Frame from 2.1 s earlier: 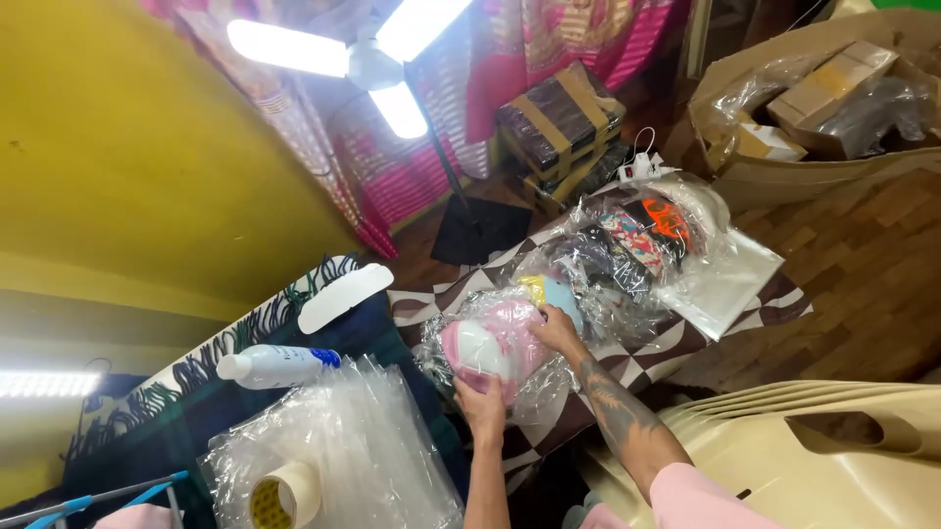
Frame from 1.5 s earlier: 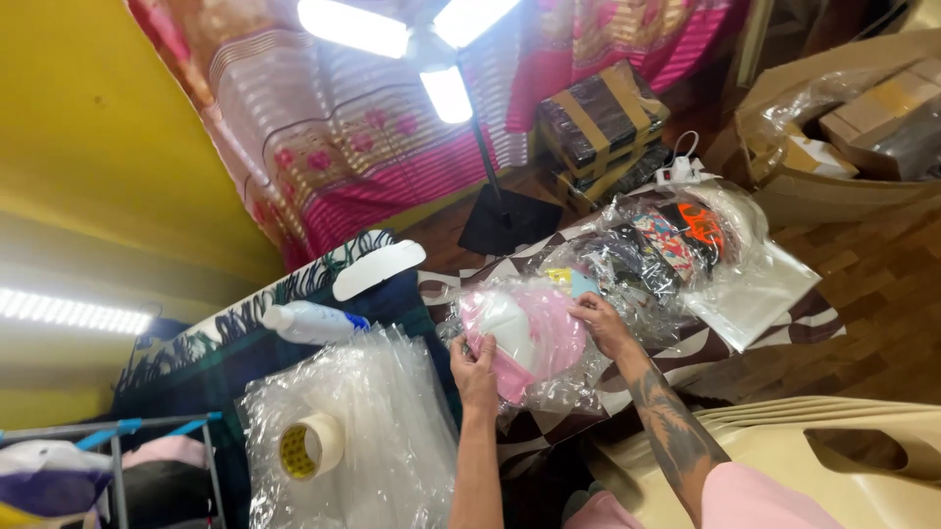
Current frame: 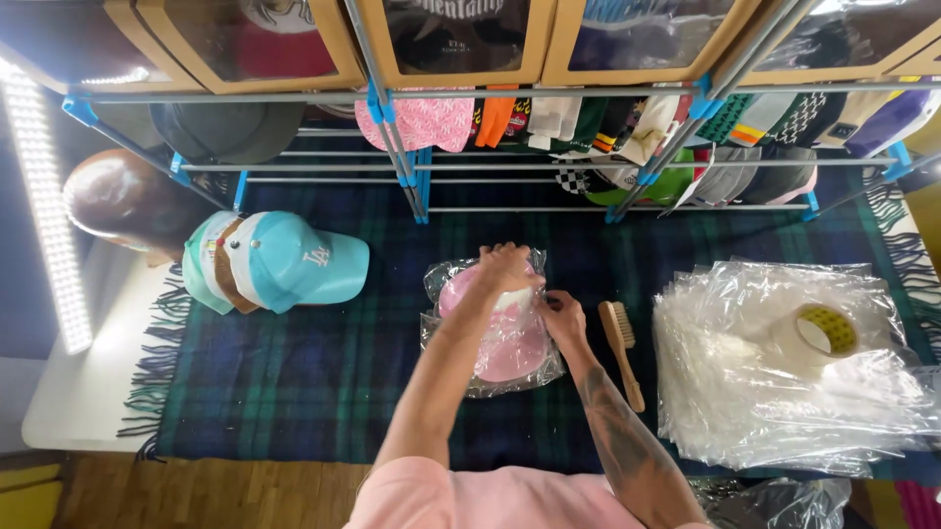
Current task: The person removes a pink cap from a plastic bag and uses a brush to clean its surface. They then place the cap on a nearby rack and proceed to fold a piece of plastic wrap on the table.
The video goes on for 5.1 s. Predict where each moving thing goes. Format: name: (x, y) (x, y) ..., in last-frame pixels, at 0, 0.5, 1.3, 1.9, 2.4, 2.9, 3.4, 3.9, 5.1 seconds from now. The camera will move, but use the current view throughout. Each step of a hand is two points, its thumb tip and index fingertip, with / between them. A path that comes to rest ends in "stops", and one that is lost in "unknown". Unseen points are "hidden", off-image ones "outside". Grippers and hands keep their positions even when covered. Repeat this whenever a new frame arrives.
pink and white cap: (497, 323) (489, 325) (483, 307) (487, 294) (487, 294) (487, 294) (487, 294) (487, 294) (499, 299)
clear plastic bag: (493, 326) (487, 325) (500, 345) (490, 345) (490, 340) (506, 343) (510, 341) (514, 340) (520, 342)
left hand: (543, 278)/(529, 258) (533, 273)/(524, 266) (529, 252)/(516, 253) (511, 456)/(512, 406) (512, 394)/(503, 408) (562, 430)/(545, 397) (538, 374)/(542, 378) (516, 350)/(519, 354) (481, 268)/(487, 249)
right hand: (533, 298)/(546, 293) (537, 302)/(540, 294) (556, 443)/(556, 451) (552, 399)/(558, 375) (544, 423)/(553, 399) (576, 392)/(598, 380) (595, 424)/(596, 397) (570, 438)/(587, 426) (534, 333)/(528, 336)

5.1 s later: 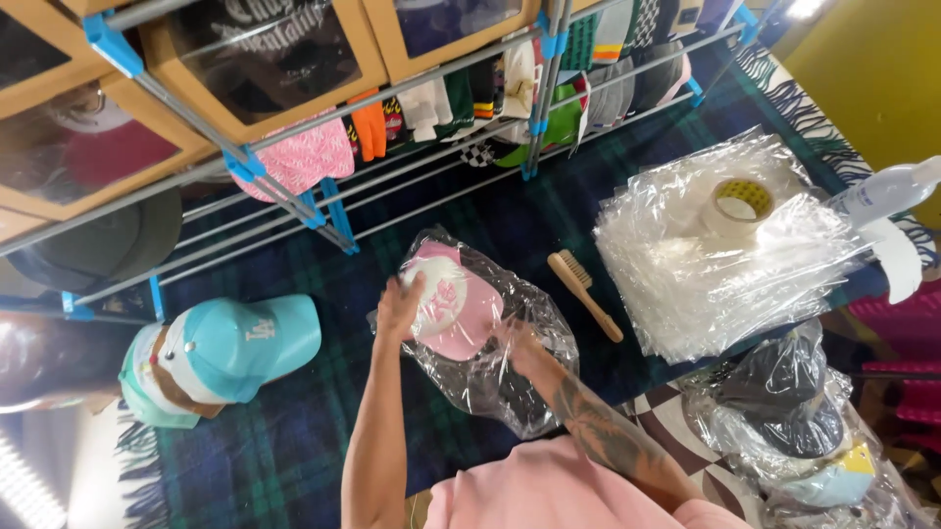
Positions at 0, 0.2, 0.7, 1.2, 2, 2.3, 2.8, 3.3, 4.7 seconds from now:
pink and white cap: (448, 301) (459, 321) (491, 358) (591, 273) (487, 320) (487, 320) (487, 320) (487, 320) (441, 336)
clear plastic bag: (482, 335) (492, 349) (488, 341) (383, 312) (664, 225) (739, 152) (693, 155) (676, 162) (676, 162)
wooden brush: (584, 294) (584, 294) (584, 294) (584, 294) (584, 294) (584, 294) (584, 294) (584, 294) (462, 367)
left hand: (421, 278)/(418, 258) (390, 281)/(388, 283) (398, 294)/(394, 296) (235, 325)/(240, 331) (494, 247)/(469, 230) (592, 173)/(564, 173) (638, 190)/(592, 174) (524, 245)/(502, 231) (469, 382)/(452, 362)
right hand: (497, 317)/(493, 322) (503, 341)/(507, 327) (549, 378)/(542, 361) (637, 324)/(627, 298) (562, 360)/(562, 367) (629, 337)/(637, 316) (701, 179)/(715, 164) (691, 220)/(693, 211) (470, 376)/(470, 358)

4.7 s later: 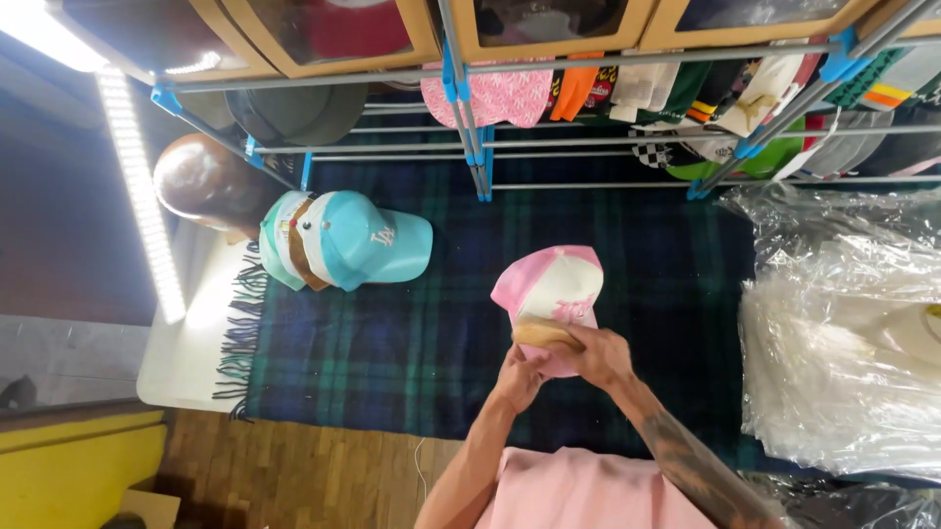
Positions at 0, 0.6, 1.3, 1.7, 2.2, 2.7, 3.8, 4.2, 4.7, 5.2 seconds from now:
pink and white cap: (551, 301) (581, 282) (582, 264) (585, 266) (607, 262) (585, 256) (564, 234) (596, 242) (579, 241) (592, 260)
wooden brush: (551, 338) (606, 334) (571, 327) (583, 296) (563, 288) (559, 310) (602, 310) (597, 302) (626, 257) (580, 232)
left hand: (551, 355)/(541, 328) (572, 335)/(568, 302) (517, 278)/(546, 264) (527, 276)/(551, 288) (514, 269)/(569, 263) (503, 266)/(549, 256) (475, 264)/(519, 244) (502, 274)/(552, 235) (550, 308)/(547, 276) (593, 337)/(569, 278)
right hand: (554, 349)/(560, 333) (609, 340)/(635, 355) (577, 333)/(600, 354) (592, 305)/(601, 335) (584, 305)/(598, 332) (569, 321)/(586, 346) (612, 317)/(616, 344) (600, 312)/(609, 326) (628, 269)/(652, 294) (595, 235)/(620, 266)

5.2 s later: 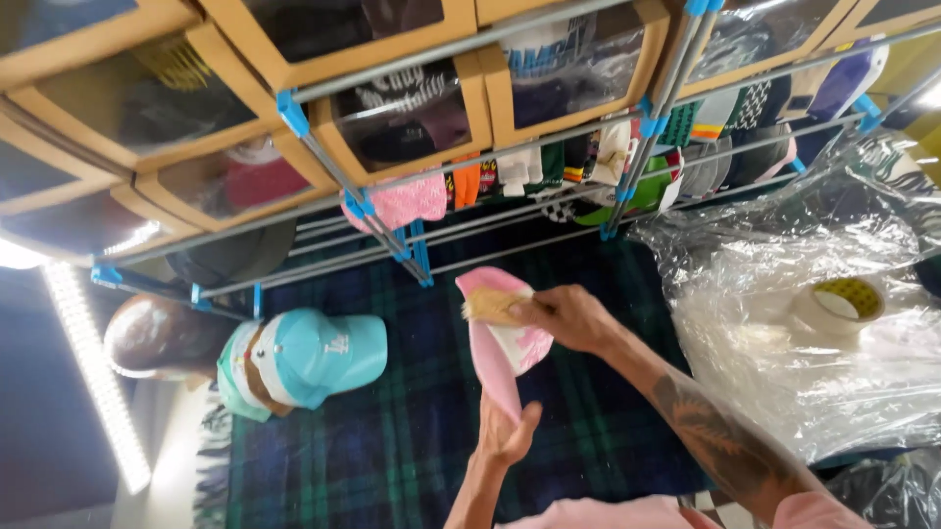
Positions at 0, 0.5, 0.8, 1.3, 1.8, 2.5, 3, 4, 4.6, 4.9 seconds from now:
pink and white cap: (503, 338) (490, 341) (495, 330) (476, 340) (483, 330) (538, 335) (511, 343) (495, 368) (543, 366) (541, 337)
wooden brush: (500, 309) (534, 325) (501, 383) (577, 330) (526, 365) (490, 357) (525, 382) (623, 368) (570, 285) (530, 359)
left hand: (536, 405)/(505, 352) (439, 377)/(464, 346) (425, 373)/(468, 326) (442, 386)/(451, 350) (525, 394)/(506, 349) (514, 396)/(533, 369) (469, 393)/(520, 359) (490, 351)/(488, 357) (514, 326)/(524, 317) (475, 336)/(483, 320)
right hand: (514, 308)/(547, 329) (546, 333)/(566, 352) (514, 389)/(541, 388) (583, 341)/(596, 357) (538, 372)/(563, 399) (508, 362)/(525, 391) (513, 441)/(528, 375) (586, 386)/(590, 382) (579, 314)/(580, 280) (544, 379)/(535, 354)

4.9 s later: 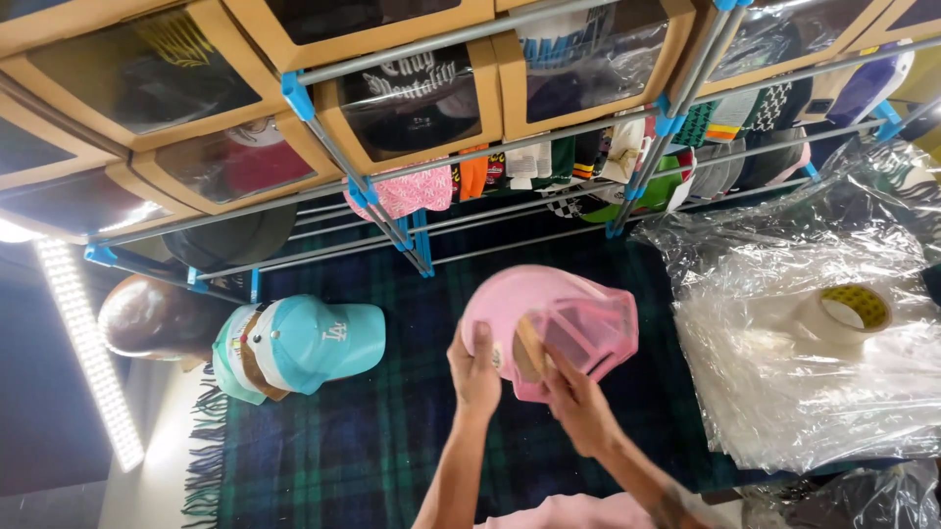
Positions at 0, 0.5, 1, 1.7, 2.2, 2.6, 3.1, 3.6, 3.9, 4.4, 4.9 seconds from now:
pink and white cap: (547, 329) (526, 318) (512, 332) (537, 326) (507, 328) (486, 322) (533, 288) (531, 310) (533, 283) (505, 284) (497, 267)
wooden brush: (534, 350) (517, 377) (541, 318) (537, 327) (525, 334) (502, 391) (537, 320) (557, 310) (540, 334) (581, 305) (540, 317)
left hand: (480, 325)/(488, 309) (461, 336)/(465, 317) (470, 312)/(478, 292) (498, 318)/(508, 303) (449, 332)/(449, 316) (429, 321)/(436, 317) (493, 353)/(482, 330) (486, 361)/(485, 358) (482, 340)/(471, 326) (485, 337)/(493, 321) (479, 343)/(494, 328)
right hand: (548, 371)/(539, 345) (529, 376)/(510, 365) (571, 339)/(540, 322) (544, 351)/(546, 351) (545, 354)/(555, 361) (509, 395)/(495, 372) (549, 322)/(537, 306) (569, 305)/(559, 295) (562, 331)/(537, 311) (560, 323)/(566, 313) (548, 353)/(558, 312)

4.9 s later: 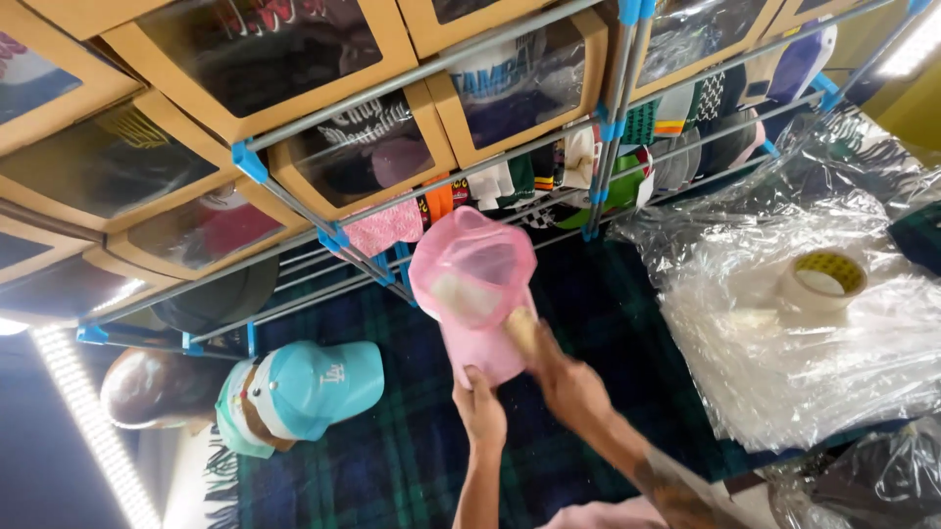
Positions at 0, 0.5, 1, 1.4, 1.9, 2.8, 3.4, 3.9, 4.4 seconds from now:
pink and white cap: (475, 291) (487, 295) (517, 324) (500, 332) (501, 335) (490, 335) (480, 367) (484, 357) (487, 325)
wooden brush: (525, 334) (571, 319) (482, 351) (513, 340) (476, 327) (501, 347) (515, 303) (503, 337) (532, 286)
left hand: (467, 368)/(481, 350) (469, 368)/(478, 346) (464, 362)/(482, 331) (481, 373)/(484, 355) (455, 338)/(483, 329) (443, 349)/(479, 314) (417, 376)/(483, 327) (464, 351)/(485, 336) (503, 339)/(492, 308)
right hand: (537, 367)/(541, 326) (552, 329)/(554, 315) (509, 373)/(498, 332) (538, 361)/(528, 327) (495, 348)/(492, 351) (529, 366)/(518, 338) (541, 318)/(528, 292) (533, 354)/(522, 317) (552, 310)/(544, 279)

